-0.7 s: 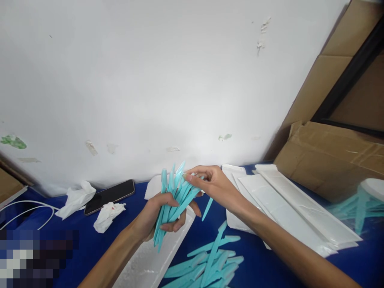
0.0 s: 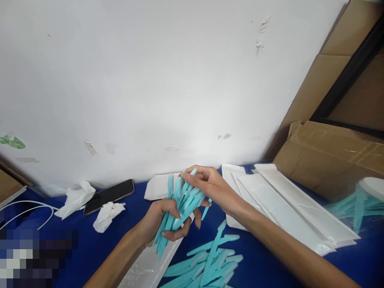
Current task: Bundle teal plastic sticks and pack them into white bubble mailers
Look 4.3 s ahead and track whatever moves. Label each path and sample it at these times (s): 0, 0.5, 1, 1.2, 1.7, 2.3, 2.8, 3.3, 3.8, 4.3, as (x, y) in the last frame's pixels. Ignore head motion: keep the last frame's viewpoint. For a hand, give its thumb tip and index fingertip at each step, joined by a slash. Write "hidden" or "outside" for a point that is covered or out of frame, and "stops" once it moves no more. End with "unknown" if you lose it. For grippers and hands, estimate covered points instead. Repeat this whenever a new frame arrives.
bundle of teal plastic sticks: (179, 206) (179, 207) (187, 205) (193, 202) (226, 176) (187, 197) (153, 172) (156, 173) (186, 190) (201, 181)
white bubble mailer: (150, 262) (150, 262) (150, 262) (150, 262) (150, 262) (150, 262) (150, 262) (137, 247) (137, 262) (139, 255)
few teal plastic sticks: hidden hidden (169, 215) (166, 215) (196, 216) (197, 234) stops
left hand: (181, 216)/(202, 226) (185, 212)/(192, 221) (184, 207)/(198, 222) (184, 203)/(201, 205) (201, 218)/(196, 205) (203, 197)/(185, 213) (170, 174)/(151, 190) (170, 174)/(155, 191) (196, 208)/(193, 209) (175, 232)/(166, 212)
right hand: (186, 175)/(184, 184) (184, 177)/(188, 185) (190, 177)/(194, 183) (196, 170)/(200, 176) (226, 147)/(233, 152) (187, 169)/(187, 175) (180, 205)/(187, 204) (177, 188)/(179, 191) (183, 174)/(174, 194) (204, 156)/(205, 169)

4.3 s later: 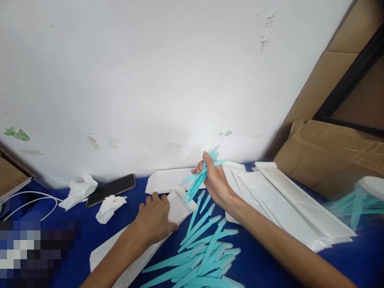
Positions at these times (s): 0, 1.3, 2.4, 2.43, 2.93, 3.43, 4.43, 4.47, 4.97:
bundle of teal plastic sticks: (202, 176) (217, 165) (212, 162) (210, 158) hidden hidden hidden hidden hidden
white bubble mailer: (141, 244) (186, 204) (186, 187) (184, 186) (181, 183) (165, 204) (209, 131) (207, 134) (177, 177)
left hand: (175, 225)/(166, 205) (194, 211)/(195, 177) (194, 196)/(183, 162) (192, 194)/(181, 161) (194, 187)/(175, 162) (160, 170)/(151, 149) (188, 113)/(173, 109) (189, 115)/(173, 111) (138, 188)/(154, 184)
right hand: (206, 152)/(206, 165) (219, 138)/(206, 155) (219, 145)/(200, 137) (221, 143)/(200, 137) (196, 176)/(194, 166) (204, 159)/(190, 164) (225, 155)/(222, 131) (221, 159)/(215, 139) (211, 181)/(198, 171)

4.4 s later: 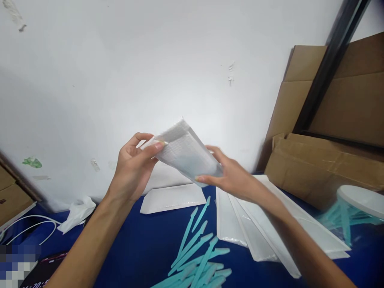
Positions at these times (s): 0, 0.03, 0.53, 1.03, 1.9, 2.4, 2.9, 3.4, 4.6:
white bubble mailer: (185, 156) (184, 158) (165, 197) (157, 196) stops
white bubble mailer: (306, 220) (306, 220) (306, 220) (306, 220) (281, 205) (279, 205) (276, 206) (245, 224) (239, 226)
bundle of teal plastic sticks: (198, 272) (198, 272) (198, 272) (198, 272) (198, 272) (198, 272) (201, 286) (198, 273) (142, 224)
left hand: (166, 145)/(156, 141) (166, 146)/(155, 143) (133, 207)/(149, 202) (168, 253)/(176, 246) (181, 244)/(188, 240) (176, 243)/(183, 240) outside/(197, 279) (180, 286)/(192, 268) (158, 215)/(154, 222)
right hand: (202, 174)/(201, 153) (200, 177)/(196, 160) (200, 197)/(189, 188) (267, 226)/(270, 210) (292, 212)/(288, 208) unknown

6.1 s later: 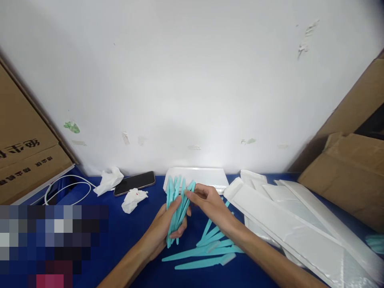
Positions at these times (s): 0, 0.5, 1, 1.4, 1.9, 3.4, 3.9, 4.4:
white bubble mailer: (282, 224) (282, 224) (282, 224) (282, 224) (282, 224) (262, 241) (265, 237) (228, 207)
bundle of teal plastic sticks: (178, 208) (180, 208) (183, 207) (182, 209) (184, 201) (204, 226) hidden hidden
left hand: (181, 194)/(190, 215) (184, 195)/(194, 211) (184, 197)/(196, 219) (182, 205)/(194, 220) (197, 213)/(185, 222) (179, 221)/(191, 214) (256, 235)/(246, 194) (236, 196)/(221, 172)
right hand: (186, 192)/(188, 202) (191, 185)/(189, 192) (190, 187)/(188, 202) (191, 187)/(189, 204) (194, 199)/(191, 184) (279, 261)/(256, 237) (258, 240)/(253, 218) (237, 228)/(243, 193)

